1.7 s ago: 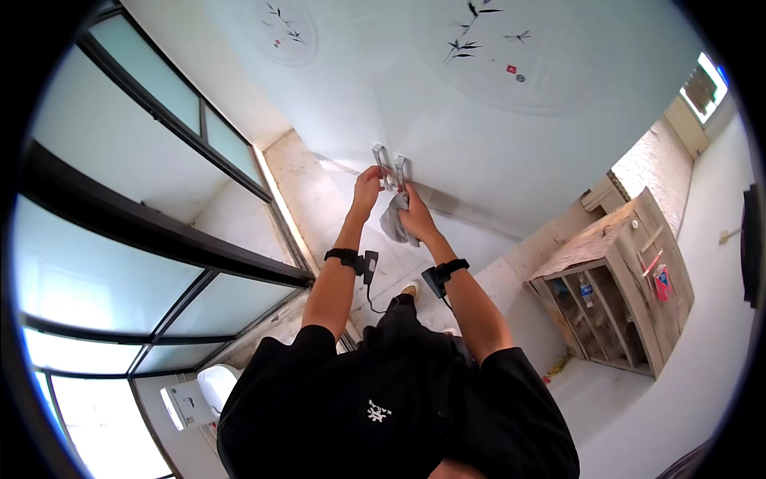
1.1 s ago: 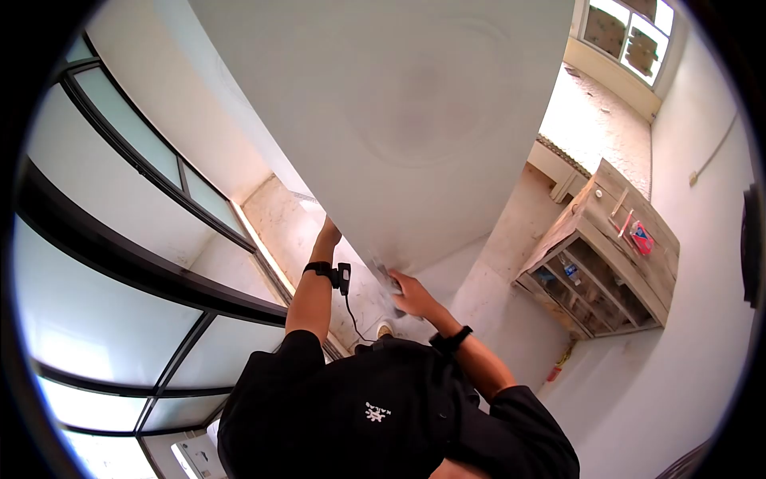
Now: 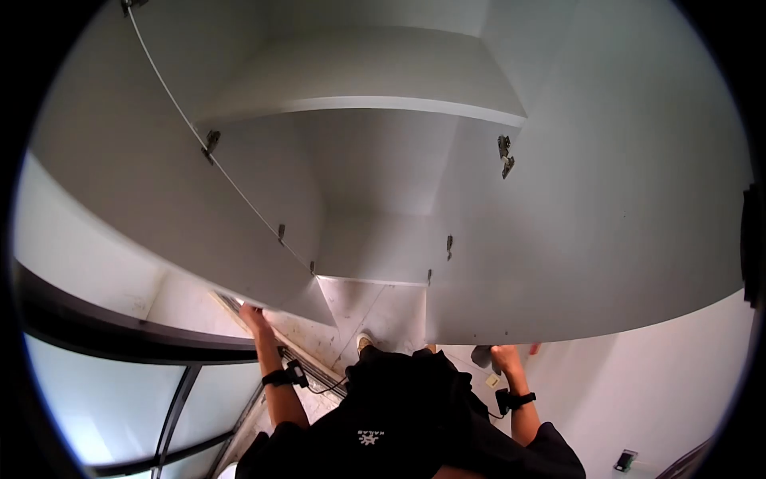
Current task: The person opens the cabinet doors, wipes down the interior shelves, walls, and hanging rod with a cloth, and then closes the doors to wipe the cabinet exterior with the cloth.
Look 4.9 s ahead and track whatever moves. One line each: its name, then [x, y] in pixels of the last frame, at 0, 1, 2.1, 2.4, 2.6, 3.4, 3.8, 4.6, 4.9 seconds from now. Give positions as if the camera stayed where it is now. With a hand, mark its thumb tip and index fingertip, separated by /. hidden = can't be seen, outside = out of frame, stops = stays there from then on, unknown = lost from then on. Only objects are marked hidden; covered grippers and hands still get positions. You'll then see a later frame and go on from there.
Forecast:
grey cloth: [481, 356] [417, 301] [296, 74] [293, 82] [263, 82] [216, 89] [252, 68] [268, 69] [263, 65]
white cabinet door (left-hinged): [168, 198] [131, 174] [125, 144] stops
white cabinet door (right-hinged): [616, 210] [521, 206] stops
left hand: [253, 297]/[258, 294] [210, 293]/[214, 286] [258, 103]/[256, 92] [247, 128]/[257, 130] [228, 116]/[243, 119] [235, 99]/[233, 98] [241, 63]/[239, 53] [294, 69]/[277, 64] [283, 58]/[273, 54]
right hand: [495, 350]/[497, 350] [428, 297]/[425, 289] [321, 87]/[320, 60] [297, 98]/[293, 79] [265, 97]/[256, 82] [227, 86]/[230, 73] [301, 70]/[301, 58] [446, 87]/[443, 75] [425, 79]/[421, 55]

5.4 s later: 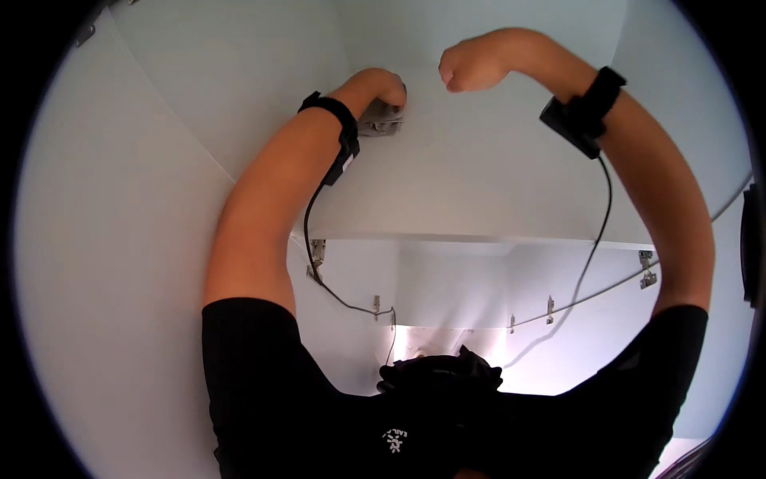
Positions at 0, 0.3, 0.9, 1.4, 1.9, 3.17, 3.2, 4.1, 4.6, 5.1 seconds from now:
grey cloth: [382, 117] [452, 130] [419, 133] [424, 133] [437, 134] [380, 113] [379, 110] [398, 61] [415, 95] [458, 163]
left hand: [408, 114]/[393, 94] [461, 102]/[458, 102] [394, 95]/[407, 86] [373, 120]/[373, 106] [433, 130]/[424, 109] [381, 114]/[360, 104] [382, 110]/[357, 102] [406, 64]/[387, 62] [425, 93]/[399, 89] [472, 163]/[433, 139]
right hand: [464, 85]/[478, 84] [517, 134]/[506, 115] [454, 144]/[450, 125] [472, 146]/[454, 123] [457, 148]/[448, 121] [403, 115]/[383, 103] [402, 111]/[382, 100] [408, 62]/[411, 57] [438, 106]/[445, 101] [490, 183]/[476, 152]

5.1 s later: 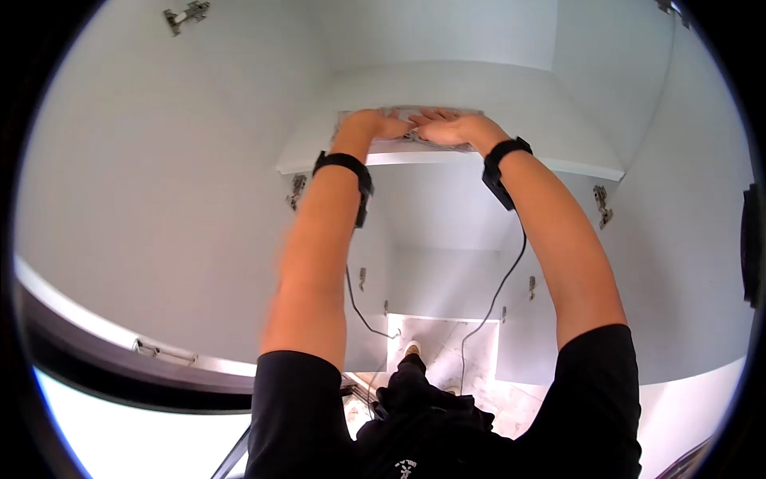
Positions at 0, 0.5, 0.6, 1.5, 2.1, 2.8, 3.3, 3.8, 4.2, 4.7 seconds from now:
grey cloth: [407, 127] [442, 148] [444, 147] [448, 103] [431, 88] [473, 91] [464, 88] [484, 62] [464, 89] [477, 93]
right hand: [424, 132]/[419, 117] [463, 154]/[455, 133] [459, 151]/[454, 133] [450, 106]/[458, 94] [436, 90]/[436, 80] [480, 94]/[475, 81] [470, 91]/[473, 84] [494, 64]/[489, 58] [464, 82]/[464, 79] [483, 84]/[494, 83]

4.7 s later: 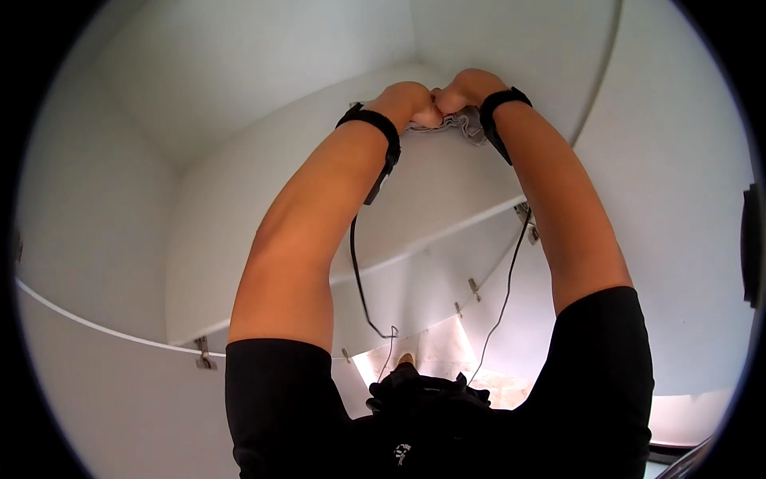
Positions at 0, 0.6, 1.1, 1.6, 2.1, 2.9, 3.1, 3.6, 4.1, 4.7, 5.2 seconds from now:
grey cloth: [440, 122] [434, 102] [674, 204] [550, 126] [507, 115] [605, 81] [667, 117] hidden hidden hidden [676, 279]
left hand: [434, 124]/[430, 112] [435, 110]/[415, 99] [659, 221]/[624, 144] [555, 149]/[523, 114] [515, 120]/[496, 97] [625, 135]/[609, 97] [685, 179]/[661, 109] unknown
right hand: [451, 110]/[463, 104] [437, 91]/[446, 92] [708, 260]/[684, 235] [591, 157]/[573, 150] [534, 128]/[521, 110] [651, 118]/[644, 82] [701, 175]/[699, 130] unknown

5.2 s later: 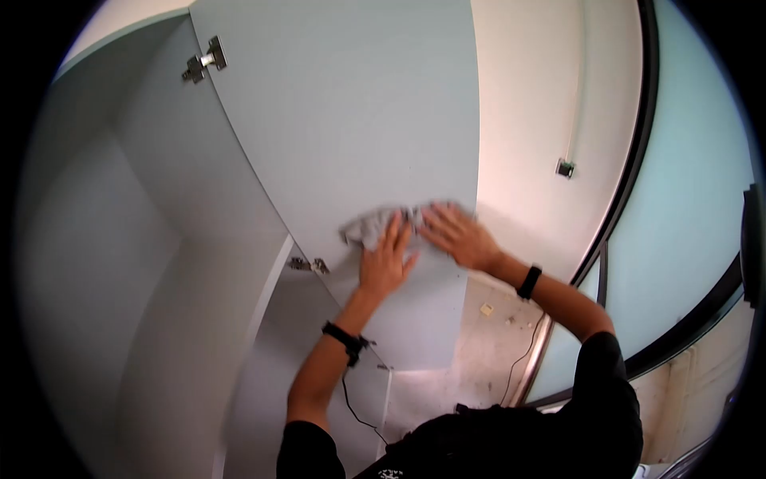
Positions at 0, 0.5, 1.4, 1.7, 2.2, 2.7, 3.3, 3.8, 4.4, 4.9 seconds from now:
grey cloth: [405, 224] [386, 254] [361, 295] [357, 298] [433, 247] [435, 281] [435, 308] [441, 333] [384, 466] outside

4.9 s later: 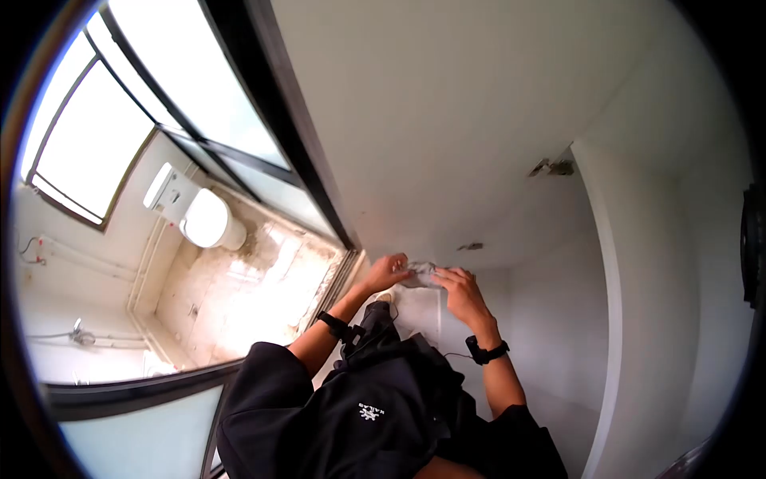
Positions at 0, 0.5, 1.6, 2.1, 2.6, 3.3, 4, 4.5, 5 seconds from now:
grey cloth: [419, 274] [363, 164] outside hidden hidden [498, 125] [443, 104] [398, 91] [432, 198]
left hand: [418, 274]/[410, 269] [346, 190]/[328, 163] outside unknown
right hand: [456, 288]/[440, 276] [419, 200]/[410, 182] [440, 24]/outside unknown

